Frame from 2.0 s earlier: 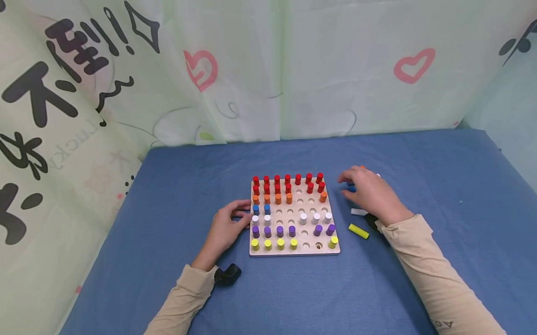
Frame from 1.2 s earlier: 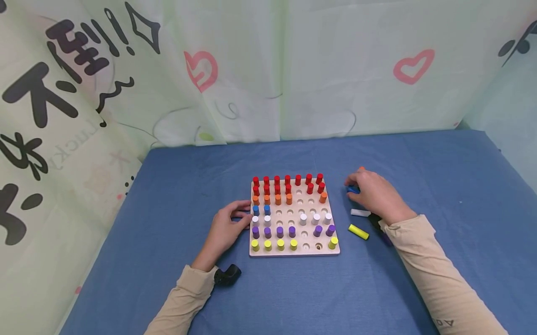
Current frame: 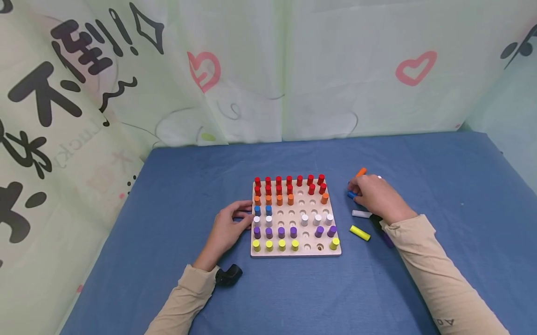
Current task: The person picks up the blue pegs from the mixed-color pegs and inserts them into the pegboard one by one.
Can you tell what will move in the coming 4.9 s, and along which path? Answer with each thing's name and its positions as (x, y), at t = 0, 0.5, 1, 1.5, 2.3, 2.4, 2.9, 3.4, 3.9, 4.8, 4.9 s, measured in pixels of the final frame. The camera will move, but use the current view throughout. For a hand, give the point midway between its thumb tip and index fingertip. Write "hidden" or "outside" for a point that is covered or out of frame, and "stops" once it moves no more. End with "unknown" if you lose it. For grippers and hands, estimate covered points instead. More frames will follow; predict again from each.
blue peg: (352, 195) (351, 194) (348, 190) (340, 186) (327, 181) (325, 181) (316, 182) (305, 188) (300, 192) (291, 199) (291, 200)
right hand: (356, 195) (355, 193) (350, 192) (343, 187) (330, 184) (329, 183) (320, 184) (310, 187) (304, 191) (295, 199) (295, 200)

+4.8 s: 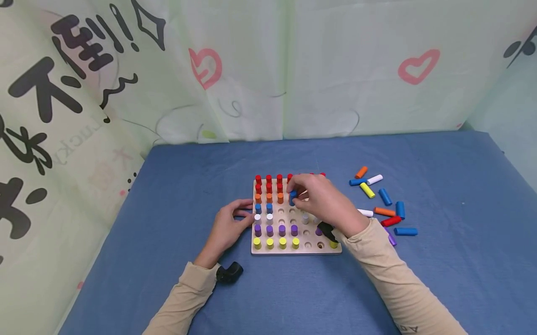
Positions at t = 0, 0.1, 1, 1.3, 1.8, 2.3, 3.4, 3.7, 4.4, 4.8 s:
blue peg: (292, 197) (292, 198) (285, 204) (285, 205) (284, 206) stops
right hand: (296, 198) (296, 198) (291, 205) (289, 206) (288, 208) (288, 207) (285, 208) (284, 210) (293, 203) (303, 200)

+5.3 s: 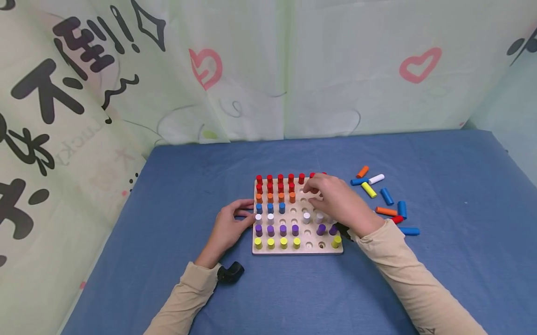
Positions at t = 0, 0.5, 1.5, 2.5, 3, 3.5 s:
right hand: (313, 198) (322, 197) (334, 189) (347, 184) (352, 183) (356, 183)

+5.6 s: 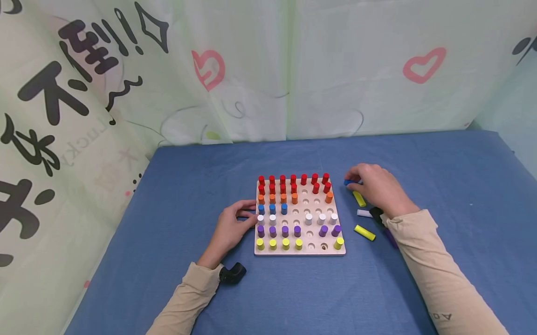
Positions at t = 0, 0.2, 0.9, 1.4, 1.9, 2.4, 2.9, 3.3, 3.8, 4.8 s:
blue peg: (349, 181) (348, 180) (342, 181) (336, 181) (331, 185) (322, 191) (314, 195) (309, 197) (304, 200) (297, 205)
right hand: (352, 185) (351, 183) (345, 184) (339, 184) (334, 189) (325, 193) (318, 197) (314, 198) (311, 200) (302, 205)

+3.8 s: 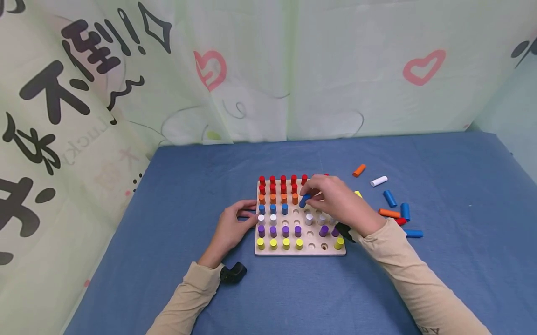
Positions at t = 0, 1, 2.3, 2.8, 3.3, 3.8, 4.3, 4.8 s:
blue peg: (305, 200) (298, 206) stops
right hand: (311, 200) (303, 206) (299, 210) (303, 209) (312, 206) (322, 202) (332, 201) (343, 199)

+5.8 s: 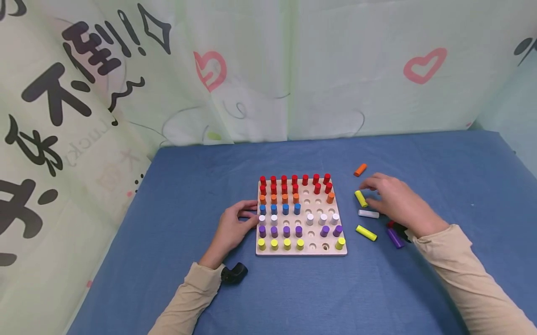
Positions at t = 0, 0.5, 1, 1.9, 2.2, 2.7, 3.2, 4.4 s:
blue peg: (391, 197) (391, 197) (391, 197) (387, 197) (386, 197) (386, 194) (383, 192) (366, 187)
right hand: (367, 196) (375, 198) (383, 198) (388, 198) (388, 199) (387, 195) (382, 194) (367, 190)

